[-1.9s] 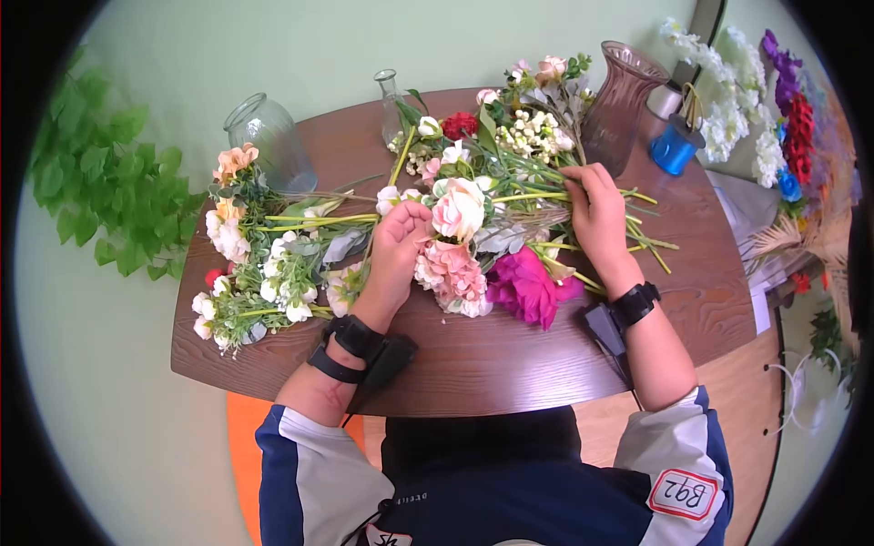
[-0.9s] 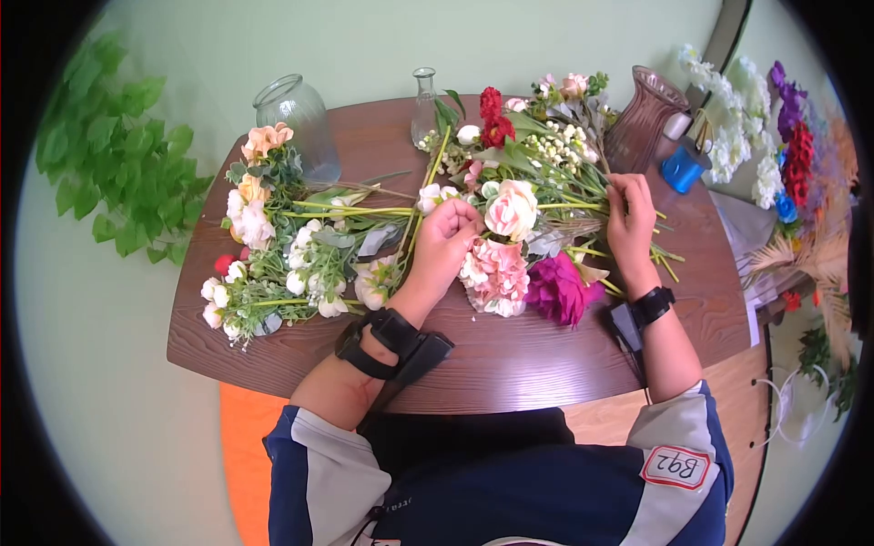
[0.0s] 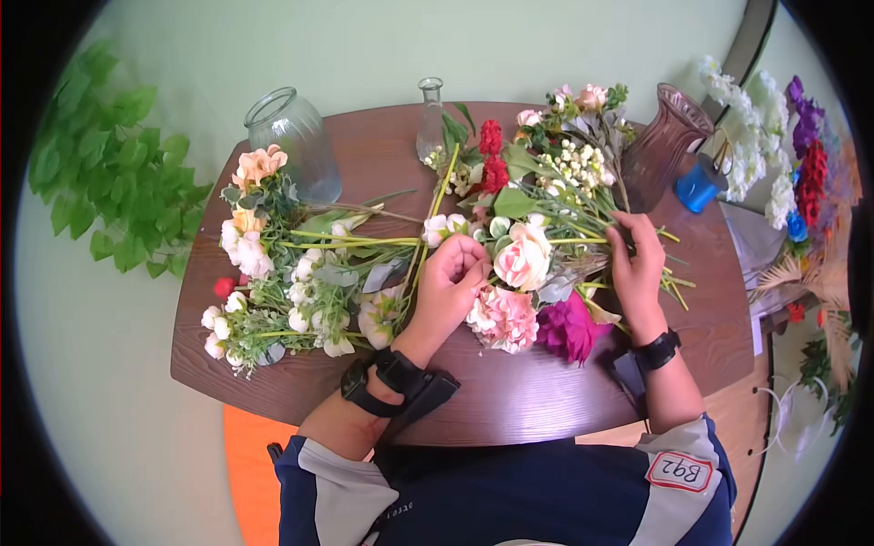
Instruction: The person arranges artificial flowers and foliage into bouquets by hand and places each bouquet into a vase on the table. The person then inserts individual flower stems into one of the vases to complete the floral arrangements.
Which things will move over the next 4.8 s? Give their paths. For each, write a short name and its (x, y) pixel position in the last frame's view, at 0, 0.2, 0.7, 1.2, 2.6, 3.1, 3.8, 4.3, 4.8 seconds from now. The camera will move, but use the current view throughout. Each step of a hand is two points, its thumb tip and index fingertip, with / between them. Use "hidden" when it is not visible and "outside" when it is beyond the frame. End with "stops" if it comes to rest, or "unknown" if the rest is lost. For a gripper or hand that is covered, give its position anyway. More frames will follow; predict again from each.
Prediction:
pink and cream mixed bouquet: (512, 287) (512, 287) (512, 287) (512, 287) (512, 287) (512, 287) (554, 234) (534, 258) (500, 233)
red flower stem: (493, 156) (494, 155) (481, 160) (512, 107) (539, 75) (489, 183) (489, 183) (489, 183) hidden
white rosebud stem: hidden hidden (516, 185) (603, 179) (630, 135) (565, 187) (520, 156) (461, 219) (461, 219)
left hand: (489, 261)/(485, 260) (487, 261)/(483, 260) (464, 253)/(463, 257) (469, 272)/(469, 278) (472, 266)/(464, 257) (463, 246)/(461, 239) (495, 266)/(477, 247) (491, 270)/(482, 249) (451, 241)/(446, 235)
right hand: (615, 231)/(617, 219) (614, 232)/(619, 226) (589, 234)/(594, 232) (630, 242)/(632, 235) (657, 226)/(658, 209) (559, 293)/(569, 250) (629, 235)/(633, 221) (598, 293)/(594, 293) (582, 301)/(557, 276)

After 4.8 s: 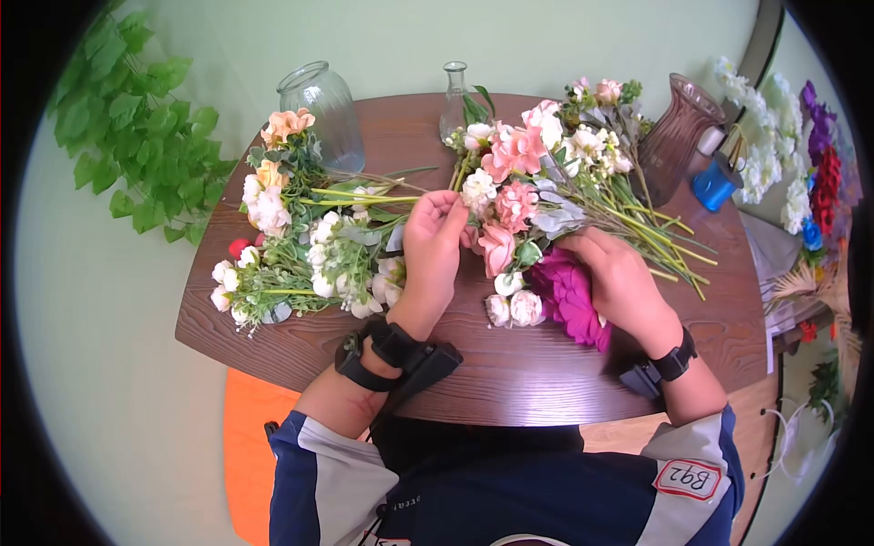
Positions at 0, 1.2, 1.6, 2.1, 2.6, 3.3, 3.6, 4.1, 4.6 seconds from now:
large magenta peony: (574, 298) (695, 288) (624, 272) (561, 306) (557, 266) (568, 258) (473, 287) (440, 255) (455, 237)
pink and cream mixed bouquet: (512, 188) (506, 182) (516, 162) stops
left hand: (465, 203)/(461, 198) (478, 214)/(470, 202) (466, 220)/(449, 191) (533, 313)/(559, 288) (522, 291)/(523, 257) (552, 246)/(554, 203) (473, 314)/(488, 268) (480, 245)/(498, 237) (494, 259)/(506, 260)
right hand: (595, 275)/(570, 246) (653, 298)/(641, 278) (623, 290)/(617, 266) (592, 328)/(595, 301) (589, 303)/(594, 278) (559, 291)/(560, 264) (551, 303)/(551, 286) (589, 272)/(577, 258) (594, 257)/(586, 250)

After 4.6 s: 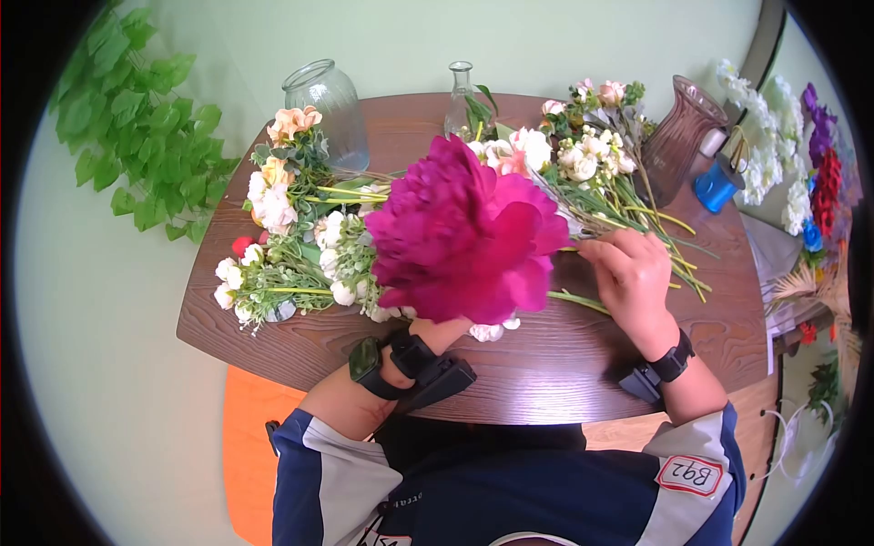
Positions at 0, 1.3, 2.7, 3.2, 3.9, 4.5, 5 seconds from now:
large magenta peony: (464, 235) (466, 216) (483, 228) (484, 215) (458, 273) (466, 253) (514, 186)
left hand: (500, 257)/(512, 259) (513, 278)/(518, 262) (516, 301)/(518, 270) (500, 303)/(497, 272) unknown
right hand: (599, 256)/(592, 249) (543, 301)/(544, 310) (565, 282)/(553, 298) (557, 288)/(559, 321) (549, 305)/(551, 331) (549, 302)/(549, 326) (559, 286)/(546, 313)

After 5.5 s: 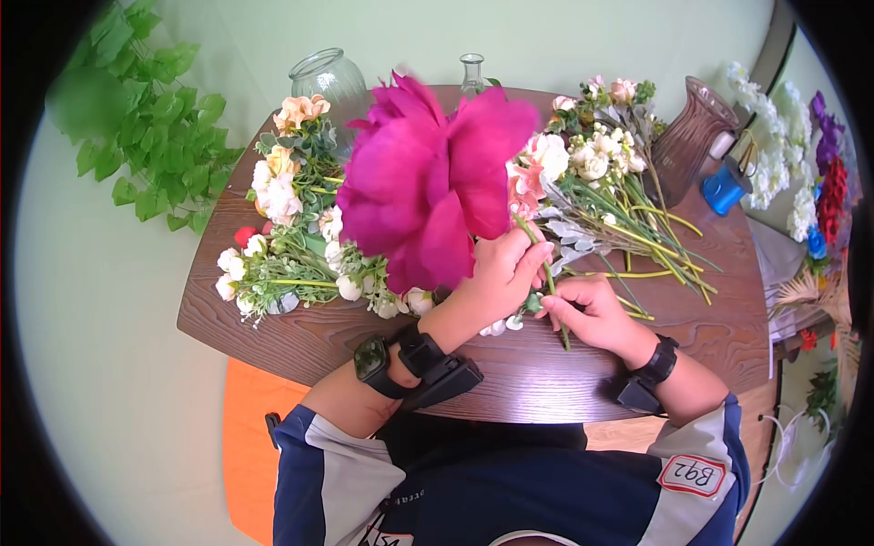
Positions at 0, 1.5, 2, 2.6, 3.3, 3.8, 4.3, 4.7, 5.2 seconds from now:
large magenta peony: (430, 180) (584, 117) (514, 153) (372, 218) (379, 199) (384, 205) (440, 166) (452, 148) (416, 227)
left hand: (546, 246)/(543, 258) (554, 254)/(534, 266) (547, 254)/(541, 268) (490, 215)/(514, 225) (459, 204)/(492, 224) (487, 203)/(516, 232) (493, 211)/(511, 232) (484, 203)/(511, 234) (502, 233)/(521, 245)
right hand: (546, 300)/(544, 315) (544, 305)/(542, 321) (544, 306)/(542, 321) (550, 302)/(556, 330) (550, 308)/(566, 330) (546, 313)/(564, 332) (544, 319)/(562, 336) (544, 313)/(559, 331) (548, 296)/(557, 314)

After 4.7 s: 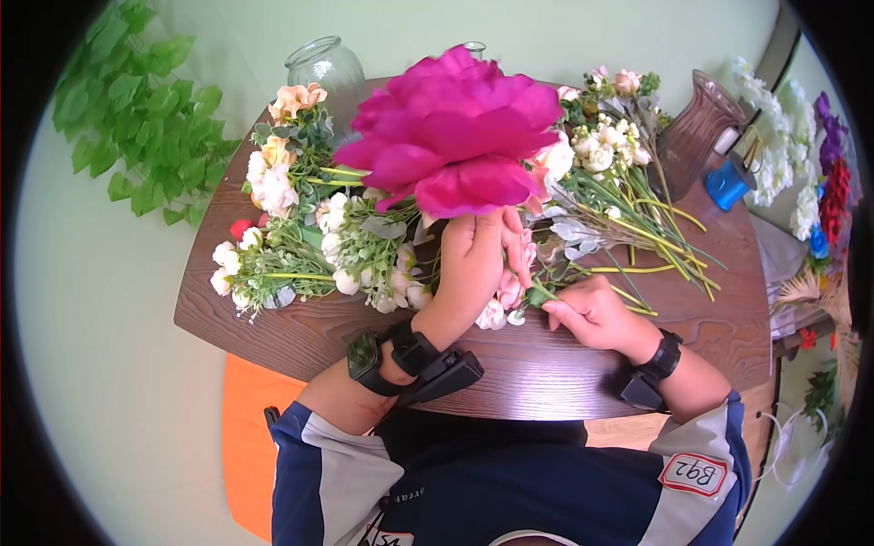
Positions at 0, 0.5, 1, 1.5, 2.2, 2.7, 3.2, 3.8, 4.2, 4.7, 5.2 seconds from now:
large magenta peony: (453, 136) (415, 219) (419, 198) (423, 187) (420, 187) (412, 187) (415, 222) (411, 226) (385, 225) (426, 232) (445, 171)
left hand: (487, 194)/(514, 226) (505, 226)/(525, 238) (494, 210)/(517, 215) (498, 206)/(514, 213) (491, 224)/(511, 223) (501, 195)/(518, 203) (518, 208)/(529, 215) (520, 206)/(538, 214) (503, 194)/(533, 209) (503, 218)/(529, 232) (503, 234)/(517, 250)
right hand: (547, 308)/(562, 326) (551, 290)/(560, 309) (551, 291)/(560, 310) (550, 293)/(560, 310) (549, 295)/(564, 308) (553, 290)/(565, 304) (555, 287)/(558, 302) (553, 291)/(557, 306) (557, 285)/(557, 301) (553, 290)/(554, 306) (630, 217)/(635, 210)

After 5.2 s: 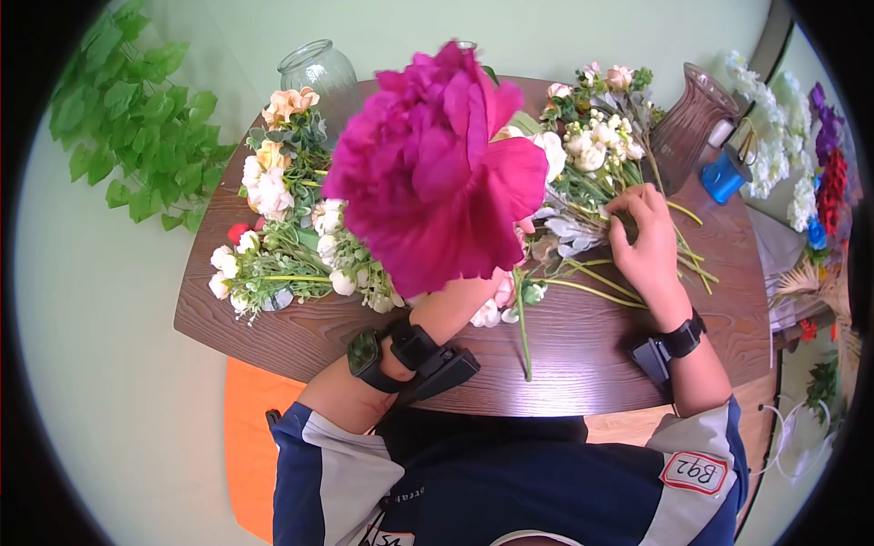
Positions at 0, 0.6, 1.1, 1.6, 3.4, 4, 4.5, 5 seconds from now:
large magenta peony: (437, 171) (461, 147) (408, 145) (409, 143) (420, 150) (428, 157) (384, 185) (394, 201)
pink and cream mixed bouquet: (549, 164) (549, 164) (549, 164) (549, 164) (789, 153) (595, 141) (491, 244) (480, 247)
white rosebud stem: (512, 134) (586, 173) (674, 48) (586, 233) stops
left hand: (496, 232)/(511, 248) (484, 223)/(478, 216) (471, 216)/(478, 227) (471, 191)/(487, 201) (465, 208)/(470, 221) (462, 256)/(459, 243) (513, 259)/(514, 239) (522, 262)/(522, 246)
right hand: (624, 212)/(628, 204) (623, 210)/(636, 204) (677, 191)/(676, 179) (609, 226)/(608, 199) (761, 181)/(759, 169) (666, 186)/(656, 175) (617, 235)/(611, 219) (555, 273)/(560, 239)

